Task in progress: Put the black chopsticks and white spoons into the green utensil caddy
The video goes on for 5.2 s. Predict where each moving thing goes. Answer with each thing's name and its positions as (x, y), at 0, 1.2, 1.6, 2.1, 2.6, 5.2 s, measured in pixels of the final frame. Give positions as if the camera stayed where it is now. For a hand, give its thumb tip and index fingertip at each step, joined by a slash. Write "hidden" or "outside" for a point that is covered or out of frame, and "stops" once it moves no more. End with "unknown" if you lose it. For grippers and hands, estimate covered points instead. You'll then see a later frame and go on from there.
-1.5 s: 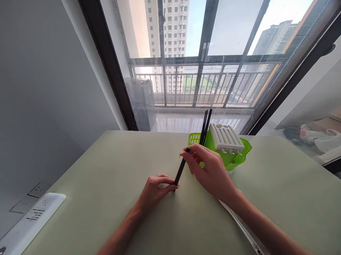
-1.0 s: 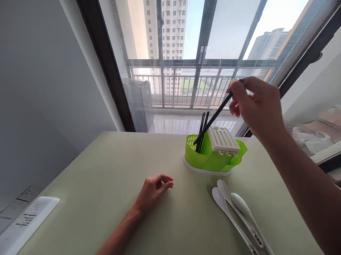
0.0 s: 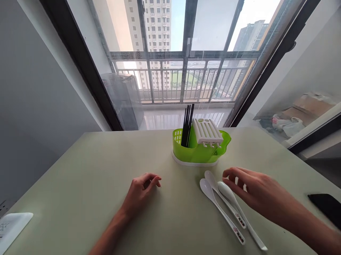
white spoon: (240, 211) (213, 132) (190, 141) stops
white spoon: (224, 198) (224, 198) (224, 198) (224, 198) (224, 198) (169, 133)
left hand: (160, 178)/(161, 184) (159, 177)/(161, 184) (159, 178)/(162, 185) (160, 178)/(162, 185) (159, 179)/(161, 185) (170, 135)/(164, 133)
right hand: (226, 182)/(225, 182) (208, 132)/(199, 130) (188, 141)/(186, 142) (190, 154)/(187, 146) (202, 161)/(193, 151) unknown

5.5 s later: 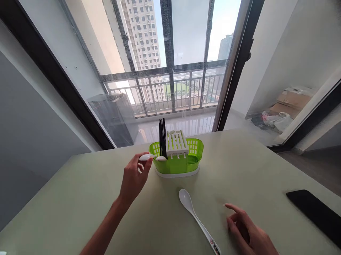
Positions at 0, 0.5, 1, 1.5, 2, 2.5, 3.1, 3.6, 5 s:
white spoon: (197, 219) (197, 219) (197, 219) (197, 220) (177, 197) (125, 145) (145, 150) (145, 153) (159, 140)
left hand: (152, 158)/(150, 156) (155, 157)/(156, 154) (160, 185)/(160, 188) (186, 195)/(182, 201) (165, 181)/(165, 183) (118, 146)/(112, 144) (146, 149)/(145, 148) (148, 151)/(149, 148) (147, 176)/(150, 178)

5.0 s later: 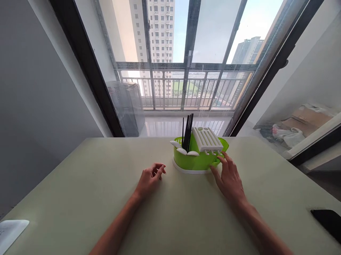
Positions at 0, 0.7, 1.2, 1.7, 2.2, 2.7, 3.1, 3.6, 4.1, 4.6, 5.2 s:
green utensil caddy: (199, 154) (225, 142) (231, 141) (234, 142) stops
right hand: (212, 167)/(216, 156) (235, 154)/(240, 147) (242, 153)/(246, 150) unknown

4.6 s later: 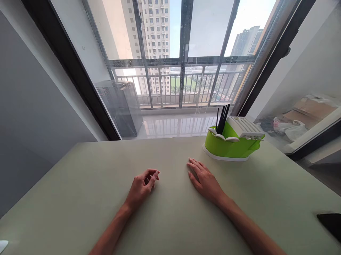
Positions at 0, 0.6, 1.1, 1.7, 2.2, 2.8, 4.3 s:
green utensil caddy: (233, 142) (233, 142) (233, 142) (233, 142) (233, 142) (232, 142) (205, 147)
right hand: (191, 174)/(186, 165) (190, 173)/(186, 165) (190, 172)/(185, 165) (227, 146)/(220, 140) (247, 136)/(252, 123) (244, 136)/(246, 128) (210, 148)/(211, 136)

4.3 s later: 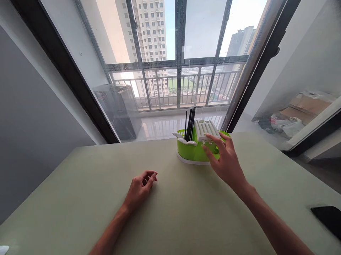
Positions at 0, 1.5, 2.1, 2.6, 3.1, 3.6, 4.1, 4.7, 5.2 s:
green utensil caddy: (201, 147) (184, 156) (177, 160) stops
left hand: (157, 174)/(158, 179) (155, 173)/(156, 175) (152, 173)/(151, 164) (153, 179)/(153, 162) (153, 176)/(152, 163) stops
right hand: (205, 148)/(206, 136) (191, 162)/(185, 150) (187, 169)/(178, 155) (188, 170)/(180, 152) (190, 168)/(181, 155) (192, 166)/(184, 156) (190, 166)/(185, 155) (193, 166)/(186, 158) (193, 167)/(187, 159)

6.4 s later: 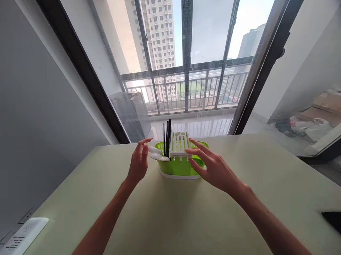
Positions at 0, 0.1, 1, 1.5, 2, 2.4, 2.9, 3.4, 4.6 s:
white spoon: (165, 159) (165, 159) (165, 159) (165, 158) (157, 151) (136, 146) (121, 193) (109, 203) (102, 208)
white spoon: (157, 157) (157, 157) hidden hidden hidden (136, 148) (118, 197) (105, 212) (97, 217)
white spoon: (155, 150) (155, 150) hidden hidden hidden (136, 150) (116, 198) (101, 215) (92, 222)
left hand: (145, 146)/(153, 141) (148, 147)/(156, 143) (171, 161)/(168, 153) (173, 161)/(167, 159) (165, 153)/(159, 152) (132, 130)/(129, 144) (132, 171)/(115, 178) (125, 185)/(108, 189) (121, 187)/(109, 193)

